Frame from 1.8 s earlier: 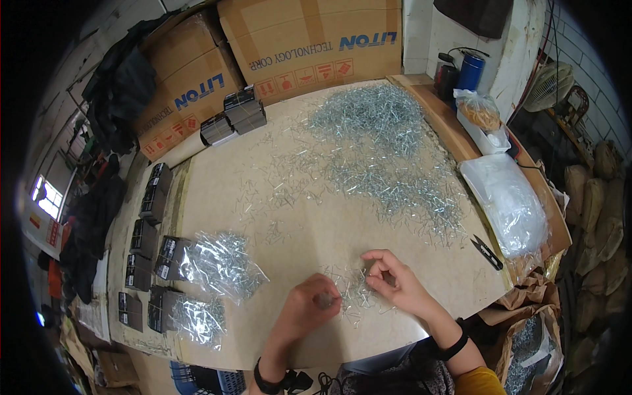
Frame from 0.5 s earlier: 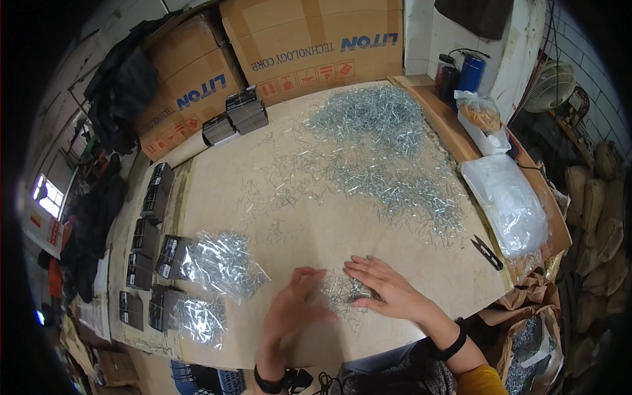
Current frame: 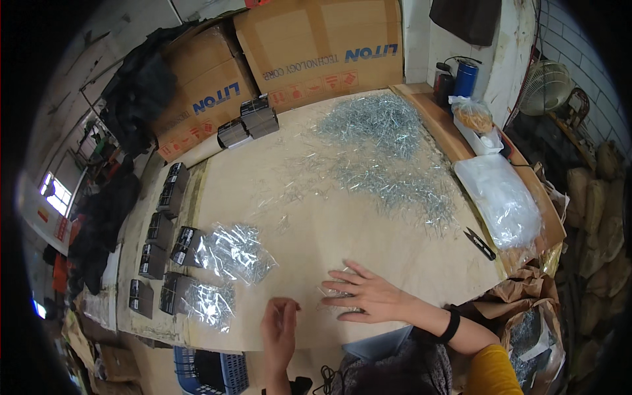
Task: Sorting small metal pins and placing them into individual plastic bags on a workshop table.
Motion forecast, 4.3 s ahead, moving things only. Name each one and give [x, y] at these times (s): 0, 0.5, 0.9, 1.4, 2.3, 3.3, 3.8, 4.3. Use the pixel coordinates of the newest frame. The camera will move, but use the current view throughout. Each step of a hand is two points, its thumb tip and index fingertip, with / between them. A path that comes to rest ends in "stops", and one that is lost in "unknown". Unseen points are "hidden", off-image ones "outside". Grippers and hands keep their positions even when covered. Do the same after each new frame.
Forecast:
small bunch of metal pins: [340, 289] [353, 293] [353, 293] [353, 293] [353, 293] [353, 290] [354, 288] [337, 295]
small clear plastic bag: hidden [380, 340] [381, 364] [384, 385] [378, 369] hidden hidden hidden
left hand: [294, 306]/[293, 301] [372, 353]/[367, 348] [378, 365]/[374, 360] [378, 380]/[376, 378] [373, 373]/[373, 370] [375, 369]/[377, 364] stops
right hand: [342, 320]/[325, 298] [392, 344]/[396, 339] [388, 366]/[387, 358] [394, 378]/[395, 376] [409, 339]/[415, 336] [365, 281]/[367, 274] [370, 273]/[369, 267] [317, 313]/[310, 286]

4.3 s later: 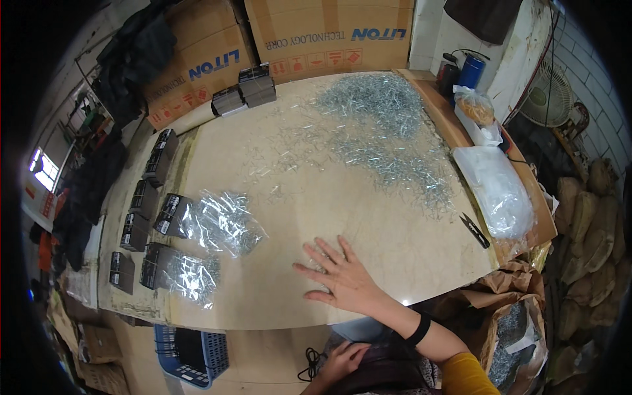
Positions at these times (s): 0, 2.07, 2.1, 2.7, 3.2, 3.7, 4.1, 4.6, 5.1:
small clear plastic bag: hidden [374, 354] [374, 355] [370, 355] [365, 334] [340, 289] [351, 294] [343, 293] [336, 296]
left hand: [365, 350]/[367, 346] [370, 362]/[372, 360] [370, 364]/[371, 361] [364, 367]/[360, 354] [371, 344]/[371, 316] [350, 294]/[346, 272] [357, 299]/[358, 277] [353, 299]/[353, 279] [349, 300]/[347, 279]
right hand: [309, 289]/[304, 259] [382, 362]/[377, 352] [382, 364]/[376, 356] [394, 360]/[380, 356] [392, 335]/[378, 328] [391, 307]/[386, 300] [388, 354]/[378, 345] [394, 344]/[389, 339] [350, 293]/[346, 284]

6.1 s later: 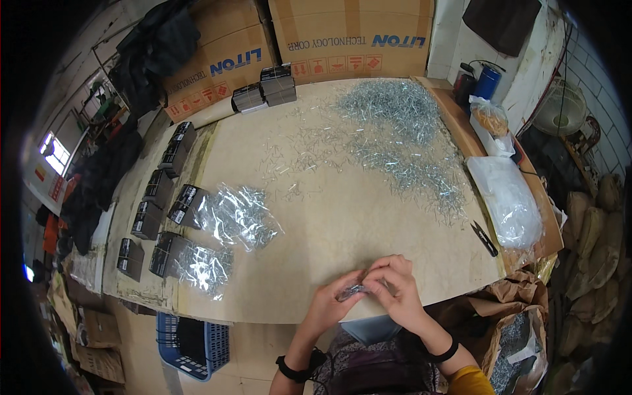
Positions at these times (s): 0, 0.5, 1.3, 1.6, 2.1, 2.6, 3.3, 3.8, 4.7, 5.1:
small clear plastic bag: [353, 290] [327, 285] [208, 273] hidden hidden hidden hidden hidden hidden hidden
large loose batch of metal pins: [412, 172] [411, 169] [391, 171] [382, 167] [386, 147] [389, 157] [385, 162] [377, 163] [394, 160] [377, 147]
left hand: [364, 294]/[360, 271] [338, 286]/[334, 271] [254, 274]/[234, 252] [356, 228]/[359, 202] [396, 151]/[373, 133] [363, 173]/[372, 158] [370, 148]/[365, 130] [259, 242]/[267, 210] [368, 164]/[367, 157] [358, 115]/[357, 109]
right hand: [366, 290]/[367, 281] [418, 212]/[422, 191] [417, 161]/[419, 170] [385, 196]/[380, 175] [401, 150]/[405, 135] [412, 153]/[407, 138] [427, 132]/[428, 122] [409, 167]/[403, 143] [430, 125]/[432, 120] [378, 143]/[376, 140]

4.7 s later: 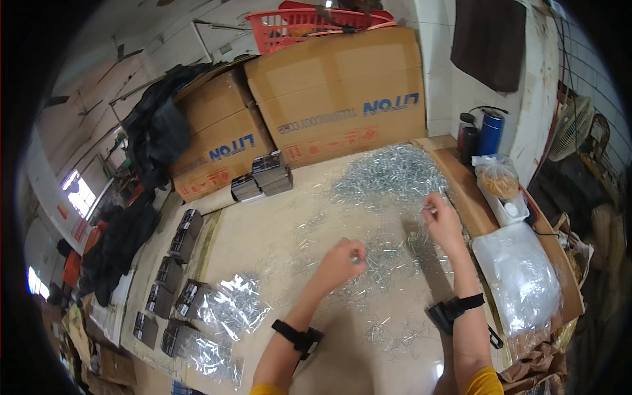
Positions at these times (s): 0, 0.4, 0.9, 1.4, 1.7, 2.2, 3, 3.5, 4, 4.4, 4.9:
large loose batch of metal pins: [387, 259] [363, 251] [376, 260] [381, 264] [381, 270] [376, 269] [376, 272] [375, 273] [378, 276] [376, 281] [369, 281]
left hand: [361, 263]/[360, 255] [340, 220]/[340, 211] [346, 227]/[349, 228] [324, 236]/[320, 220] [361, 252]/[358, 230] [351, 232]/[351, 234] [329, 230]/[327, 221] [336, 228]/[336, 228] [358, 301]/[366, 288] [365, 261]/[366, 253] [331, 249]/[320, 234]
right hand: [428, 209]/[430, 203] [369, 243]/[368, 237] [390, 212]/[386, 214] [402, 208]/[403, 193] [387, 226]/[383, 212] [390, 239]/[396, 235] [407, 210]/[406, 202] [403, 228]/[398, 214] [406, 242]/[403, 236] [372, 261]/[372, 259] [383, 246]/[387, 245]

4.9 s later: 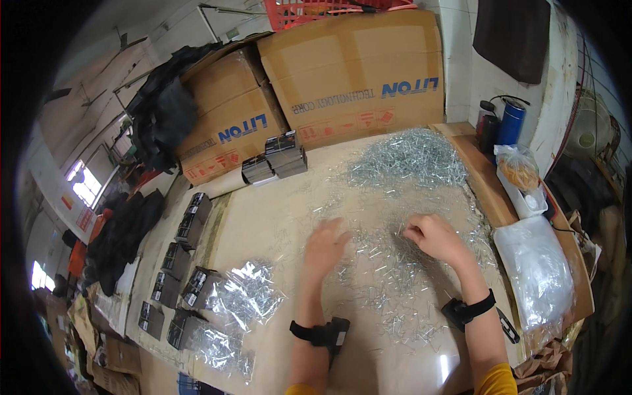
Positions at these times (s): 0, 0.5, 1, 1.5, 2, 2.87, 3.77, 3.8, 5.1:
large loose batch of metal pins: [390, 269] [389, 268] [400, 277] [395, 319] [399, 339] [383, 336] [383, 336] [383, 336] [366, 339]
left hand: [351, 234]/[339, 218] [337, 239]/[306, 231] [388, 287]/[380, 251] [382, 344]/[383, 315] [386, 359]/[387, 340] [359, 357]/[335, 330] [308, 339]/[284, 321] [308, 337]/[283, 319] [340, 352]/[332, 333]
right hand: [406, 232]/[411, 231] [411, 249]/[409, 236] [419, 277]/[403, 246] [426, 321]/[416, 301] [428, 377]/[422, 356] [544, 306]/[555, 292] [336, 307]/[329, 281] [320, 301]/[314, 277] [405, 348]/[390, 322]

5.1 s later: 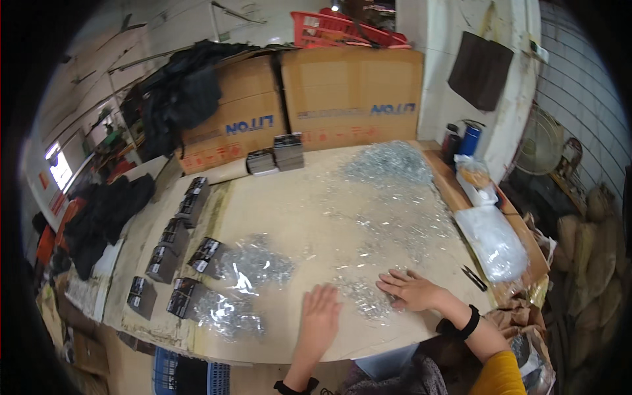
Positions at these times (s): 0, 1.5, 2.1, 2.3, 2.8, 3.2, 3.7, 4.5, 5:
large loose batch of metal pins: [364, 294] [393, 287] [390, 299] [390, 299] [390, 299] [390, 299] [379, 292] [377, 304] [375, 308]
small clear plastic bag: hidden [470, 318] [396, 374] [394, 387] outside [383, 389] hidden hidden hidden
left hand: [344, 308]/[334, 292] [380, 328]/[374, 314] [390, 371]/[385, 364] [385, 382]/[383, 378] outside [373, 390]/[369, 389] [380, 393]/[379, 389] stops
right hand: [394, 306]/[379, 284] [483, 314]/[480, 319] [403, 369]/[406, 363] [401, 379]/[399, 374] outside [396, 377]/[405, 371] [379, 324]/[387, 300] [402, 326]/[382, 314] [379, 340]/[386, 317]

